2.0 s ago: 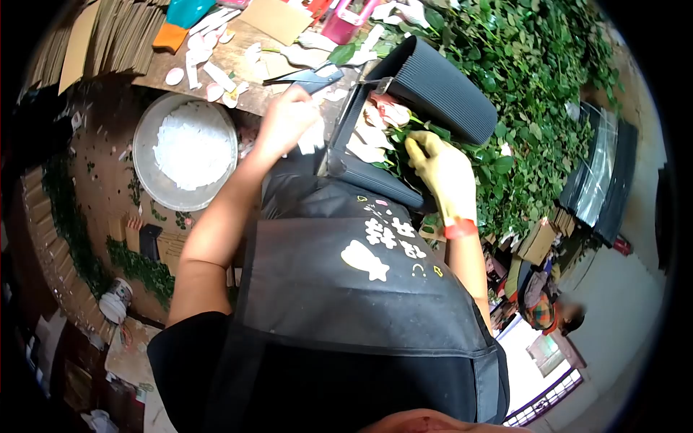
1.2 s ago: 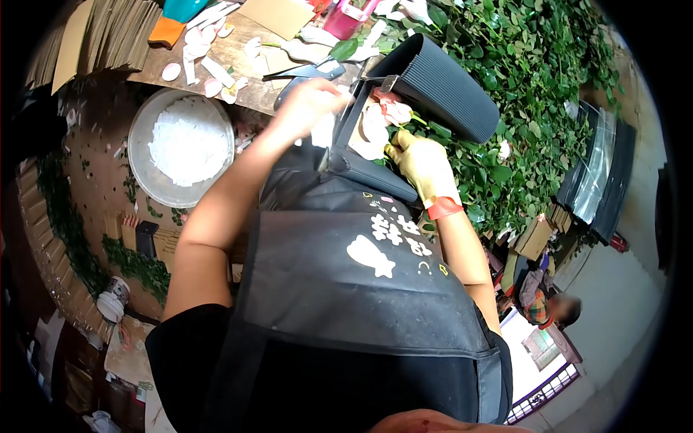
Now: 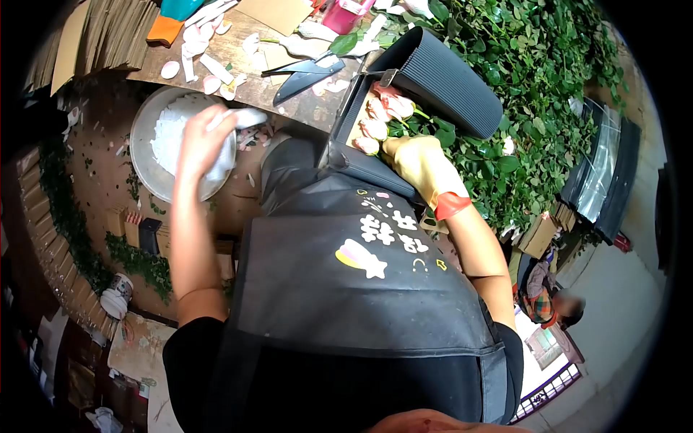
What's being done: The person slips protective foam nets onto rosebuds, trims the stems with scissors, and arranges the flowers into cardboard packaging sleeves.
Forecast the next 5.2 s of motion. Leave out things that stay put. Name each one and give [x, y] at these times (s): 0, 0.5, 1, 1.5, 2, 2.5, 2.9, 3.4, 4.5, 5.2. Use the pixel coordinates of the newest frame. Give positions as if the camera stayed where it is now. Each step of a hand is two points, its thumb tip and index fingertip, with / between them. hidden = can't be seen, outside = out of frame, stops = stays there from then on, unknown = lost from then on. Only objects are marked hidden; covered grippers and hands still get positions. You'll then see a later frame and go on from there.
dark corrugated wrapping sheet: [446, 82] [446, 82] [446, 82] [446, 82] [446, 82] [446, 82] [446, 82] [446, 82] [449, 77] [420, 122]
pink rose with leafy stem: [400, 106] [400, 106] [400, 106] [398, 104] [390, 97] [390, 97] [396, 99] [385, 98] hidden hidden
left hand: [234, 119]/[229, 124] [367, 151]/[364, 92] [376, 143]/[368, 90] [382, 128]/[371, 100] [381, 128]/[368, 107] [385, 121]/[380, 90] [393, 115]/[387, 81] [388, 121]/[379, 101] [385, 113]/[370, 81] [391, 154]/[416, 126]
right hand: [393, 157]/[392, 157] [394, 160]/[392, 154] [394, 145]/[391, 144] [407, 138]/[407, 137] [404, 115]/[408, 114] [405, 117]/[407, 113] [411, 113]/[418, 116] [400, 110]/[405, 107] [506, 127]/[508, 109] [410, 161]/[419, 134]

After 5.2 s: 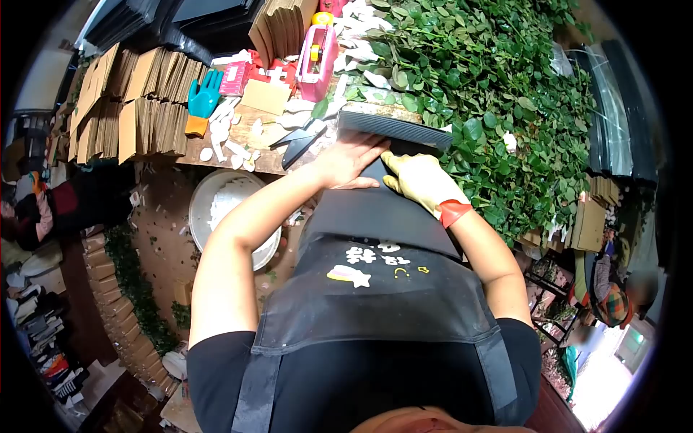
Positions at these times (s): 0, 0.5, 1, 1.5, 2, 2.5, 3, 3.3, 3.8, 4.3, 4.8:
dark corrugated wrapping sheet: [390, 146] [395, 147] [387, 164] [395, 118] [401, 109] stops
small brown cardboard piece: [265, 96] [265, 96] [265, 96] [256, 88] [368, 157] [378, 133] stops
pink rose with leafy stem: hidden hidden hidden hidden hidden hidden [443, 58] [443, 182] [419, 180] stops
pink rose with leafy stem: hidden hidden hidden hidden hidden hidden hidden hidden [450, 49] [448, 125] [469, 91]
left hand: [375, 182]/[389, 151] [373, 188]/[385, 154] [379, 185]/[393, 151] [381, 175]/[387, 148] [356, 172]/[367, 149] [357, 171]/[361, 165] [355, 168]/[362, 159] [358, 180]/[367, 131] [358, 180]/[366, 165] [352, 178]/[367, 144] [360, 182]/[348, 111]
right hand: [387, 180]/[390, 156] [361, 180]/[362, 150] [279, 93]/[279, 77] [265, 91]/[267, 88] [379, 166]/[385, 172] [435, 73]/[428, 72] [479, 72]/[472, 58] [478, 195]/[473, 197] [463, 57]/[463, 53] [510, 133]/[504, 124] [527, 131]/[528, 117]

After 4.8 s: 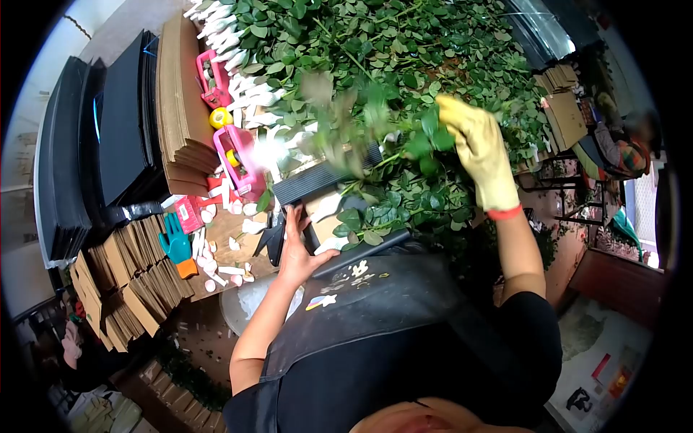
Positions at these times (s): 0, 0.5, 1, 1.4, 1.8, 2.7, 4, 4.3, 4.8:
pink rose with leafy stem: [374, 130] [359, 90] [365, 125] [366, 210] stops
pink rose with leafy stem: hidden [426, 161] [431, 198] [429, 195] [429, 195] [387, 201] [339, 220] stops
pink rose with leafy stem: hidden hidden hidden hidden hidden hidden [343, 61] [338, 15] [408, 173]
left hand: [338, 252]/[289, 206] [337, 254]/[329, 237] [337, 255]/[327, 228] [334, 256]/[329, 224] [334, 254]/[326, 222] [330, 238]/[314, 208] [325, 227]/[320, 211] [326, 227]/[323, 215] [328, 226]/[306, 201]
right hand: [452, 123]/[445, 113] [448, 104]/[430, 82] [468, 118]/[448, 108] [447, 198]/[433, 187] [440, 156]/[434, 151] [405, 205]/[396, 196] [364, 53]/[355, 55] [419, 37]/[400, 20] [458, 153]/[445, 149]

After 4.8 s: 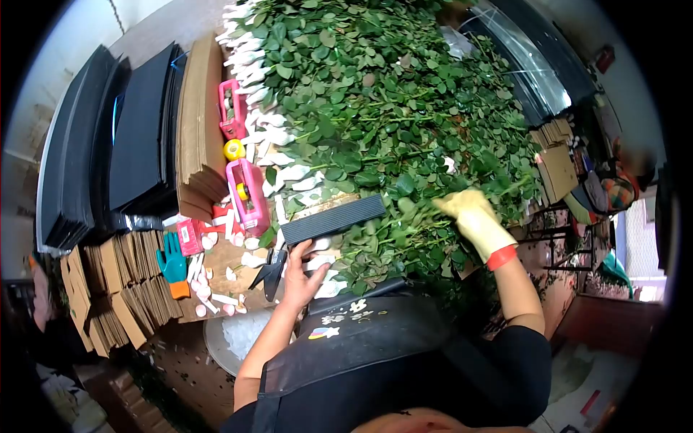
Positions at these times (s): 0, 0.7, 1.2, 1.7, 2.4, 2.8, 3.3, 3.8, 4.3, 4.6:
bunch of white foam nets: hidden hidden hidden [316, 252] [279, 270] [295, 259] [301, 276] [295, 290] [279, 315] [303, 314]
pink rose with leafy stem: [377, 274] [377, 274] [377, 274] [377, 274] [377, 274] [377, 274] [377, 274] [377, 274] [377, 274] [355, 267]
pink rose with leafy stem: [362, 257] [362, 257] [362, 257] [362, 257] [362, 257] [362, 257] [362, 257] [345, 260] [326, 274] [326, 274]
pink rose with leafy stem: [406, 225] [311, 248] stops
pink rose with leafy stem: hidden [357, 106] [385, 231] [343, 240] [331, 239] [330, 239] [322, 240] stops
left hand: [327, 268]/[309, 243] [329, 267]/[318, 246] [328, 266]/[316, 244] [330, 262]/[313, 242] [273, 264]/[275, 266] [292, 252]/[298, 256] [310, 261]/[306, 268] [310, 277]/[303, 283] [275, 285]/[280, 283] [326, 294]/[317, 291]
right hand: [454, 208]/[442, 204] [382, 106]/[370, 98] [431, 221]/[418, 213] [342, 249]/[350, 237] [335, 245]/[342, 236] [335, 246]/[340, 240] [336, 256]/[338, 238] [338, 269]/[334, 238] [342, 268]/[335, 236] [341, 291]/[342, 280]

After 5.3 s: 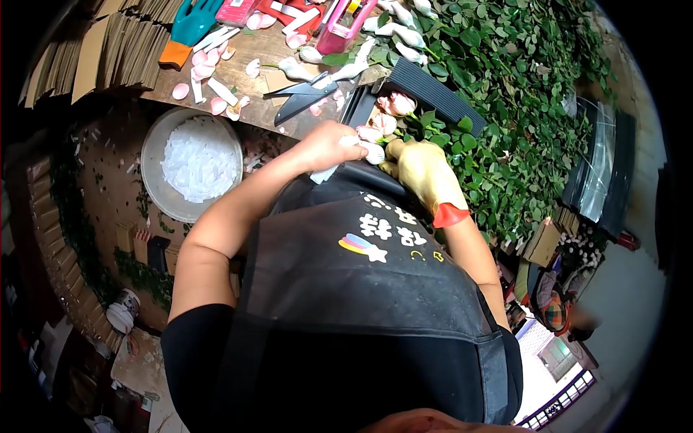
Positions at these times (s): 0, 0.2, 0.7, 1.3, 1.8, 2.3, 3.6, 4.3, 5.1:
bunch of white foam nets: [325, 170] [331, 167] [190, 161] hidden hidden hidden hidden hidden hidden
pink rose with leafy stem: [390, 126] [390, 126] [390, 126] [391, 132] [393, 129] [414, 143] [384, 126] stops
left hand: [365, 153]/[351, 156] [358, 144]/[352, 154] [264, 140]/[241, 115] [367, 167]/[367, 119] [379, 148]/[376, 115] [377, 149]/[379, 125] [378, 148]/[371, 114] [384, 137]/[375, 117] [386, 135]/[372, 98]
right hand: [387, 164]/[396, 152] [388, 164]/[395, 150] [393, 165]/[387, 161] [401, 153]/[398, 147] [407, 141]/[414, 133] [411, 144]/[412, 131] [391, 135]/[396, 128] [395, 137]/[400, 134] [403, 126]/[401, 117]

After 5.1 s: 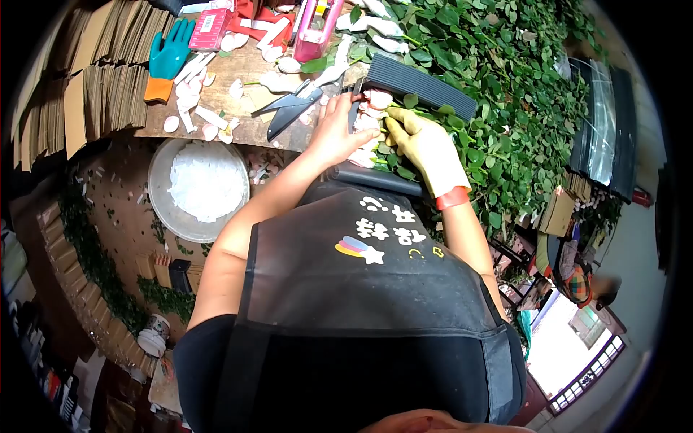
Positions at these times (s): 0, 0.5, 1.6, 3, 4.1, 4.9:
pink rose with leafy stem: [371, 111] [369, 110] [379, 114] [392, 121] stops
pink rose with leafy stem: [387, 102] [389, 103] [472, 140] [575, 253] hidden hidden
pink rose with leafy stem: hidden hidden hidden hidden [508, 74] [513, 30]
left hand: [377, 133]/[358, 98] [379, 121]/[365, 106] [374, 121]/[364, 108] [371, 115]/[364, 106] [375, 120]/[367, 110] [373, 122]/[362, 107]
right hand: [392, 123]/[390, 112] [403, 116]/[399, 103] [462, 143]/[462, 120] [602, 306]/[601, 295] [529, 110]/[529, 93] [555, 70]/[560, 48]

